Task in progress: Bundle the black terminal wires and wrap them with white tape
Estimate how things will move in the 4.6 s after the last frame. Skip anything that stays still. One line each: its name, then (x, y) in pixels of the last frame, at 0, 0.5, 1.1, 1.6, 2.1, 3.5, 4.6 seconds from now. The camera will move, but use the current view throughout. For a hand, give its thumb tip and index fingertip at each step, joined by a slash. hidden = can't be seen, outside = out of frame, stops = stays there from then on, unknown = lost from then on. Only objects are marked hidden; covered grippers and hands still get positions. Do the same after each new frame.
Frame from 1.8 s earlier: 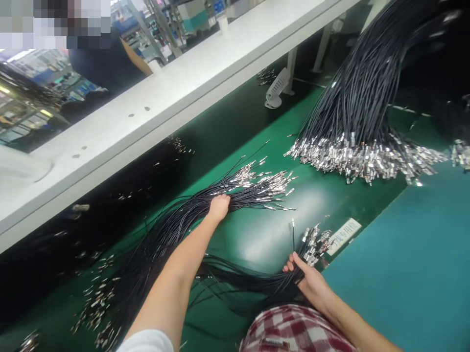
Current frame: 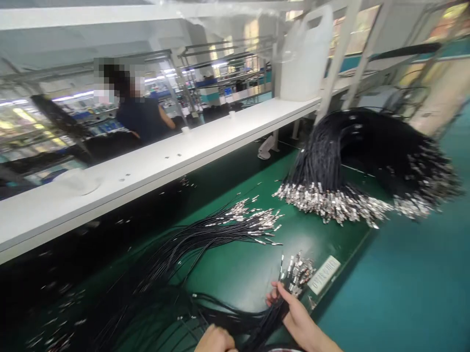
bundle of black terminal wires: (261, 323) (274, 312) (265, 316) (265, 328) (264, 319) (259, 330) (264, 321)
left hand: (237, 349)/outside (213, 233)/(216, 235) (229, 311)/(235, 309) (224, 259)/(226, 256) (221, 237)/(220, 239) (234, 349)/outside (224, 243)/(223, 247)
right hand: (278, 281)/(273, 284) (276, 279)/(275, 291) (277, 278)/(273, 276) (279, 287)/(277, 298) (279, 283)/(278, 293) (279, 288)/(276, 288) (276, 280)/(272, 280)

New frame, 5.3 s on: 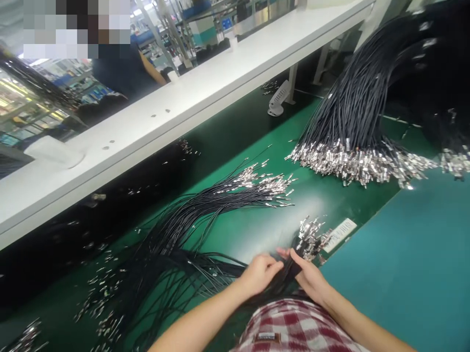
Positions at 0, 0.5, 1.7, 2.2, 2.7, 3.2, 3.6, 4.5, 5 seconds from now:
bundle of black terminal wires: (279, 283) (274, 269) (274, 276) (271, 273) (277, 277) (273, 278) (272, 273) (274, 285) (283, 287)
left hand: (281, 258)/(277, 269) (245, 209)/(246, 211) (241, 210)/(241, 208) (230, 204)/(231, 205) (268, 271)/(271, 271) (241, 212)/(243, 206) (235, 207)/(236, 207) (269, 291)/(261, 306) (286, 265)/(285, 279)
right hand: (289, 248)/(285, 251) (288, 240)/(286, 247) (288, 246)/(285, 254) (284, 241)/(285, 249) (288, 247)/(281, 242) (287, 245)/(286, 253) (285, 240)/(285, 249) (288, 253)/(285, 251) (288, 256)/(285, 256)

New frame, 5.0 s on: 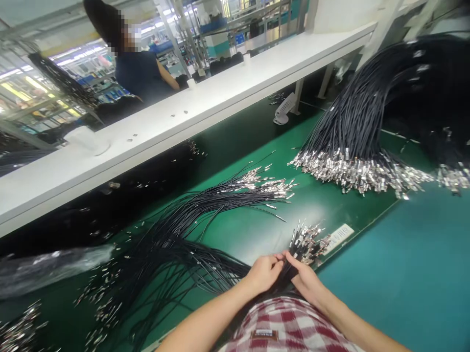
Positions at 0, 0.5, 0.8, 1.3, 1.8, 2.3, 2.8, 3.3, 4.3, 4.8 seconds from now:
bundle of black terminal wires: (279, 281) (269, 267) (270, 269) (267, 275) (266, 277) (268, 265) (268, 272) (267, 279) (269, 273) (269, 273)
left hand: (283, 261)/(282, 275) (226, 194)/(230, 192) (226, 197)/(227, 197) (249, 280)/(247, 293) (248, 251)/(243, 257) (234, 197)/(235, 199) (227, 196)/(228, 195) (252, 287)/(250, 295) (232, 204)/(234, 202) (226, 209)/(225, 215)
right hand: (285, 251)/(282, 253) (284, 240)/(282, 245) (283, 241)/(283, 246) (284, 249)/(281, 238) (286, 245)/(284, 251) (283, 240)/(282, 246) (282, 243)/(281, 247) (284, 247)/(281, 241) (281, 244)/(282, 248) unknown

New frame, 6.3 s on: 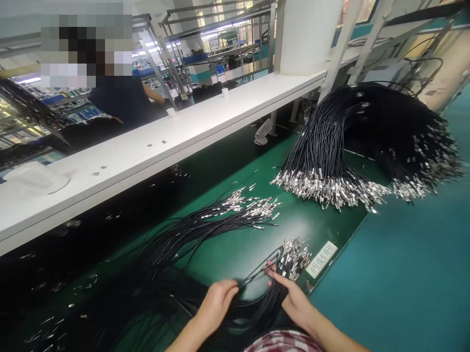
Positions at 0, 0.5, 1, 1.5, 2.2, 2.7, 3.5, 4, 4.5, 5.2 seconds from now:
bundle of black terminal wires: (263, 309) (263, 323) (264, 305) (263, 317) (257, 317) (260, 316) (261, 321) (259, 323) (259, 320) (259, 311)
left hand: (238, 287)/(242, 293) (224, 247)/(224, 243) (220, 224)/(222, 223) (220, 228)/(221, 228) (224, 240)/(225, 235) (216, 233)/(217, 237) (210, 230)/(215, 228) (239, 327)/(243, 337) (231, 255)/(230, 258) (219, 229)/(219, 229)
right hand: (273, 273)/(270, 266) (275, 284)/(273, 281) (274, 275)/(272, 276) (275, 279)/(271, 273) (275, 282)/(274, 282) (273, 277)/(274, 277) (276, 285)/(276, 286) (277, 280)/(272, 281) (275, 280)/(275, 277) (274, 274)/(275, 274)

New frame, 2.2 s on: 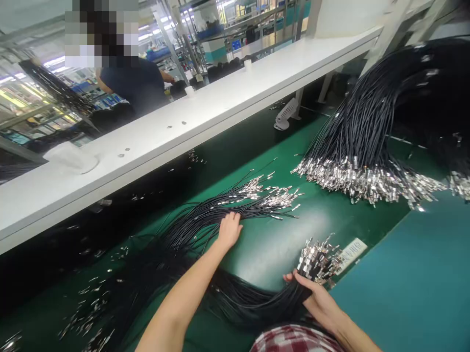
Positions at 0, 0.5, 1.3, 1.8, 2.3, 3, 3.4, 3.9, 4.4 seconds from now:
left hand: (241, 227)/(241, 221) (233, 219)/(233, 223) (226, 216)/(231, 214) (257, 309)/(260, 318) (248, 242)/(247, 244) (235, 215)/(235, 215) (235, 214)/(235, 217) (251, 296)/(251, 304) (269, 272)/(270, 279)
right hand: (296, 273)/(293, 272) (293, 267)/(293, 267) (297, 276)/(296, 277) (297, 271)/(291, 270) (296, 270)/(294, 267) (294, 265)/(294, 264) (295, 267)/(294, 266) (296, 269)/(289, 256) (298, 275)/(290, 260)

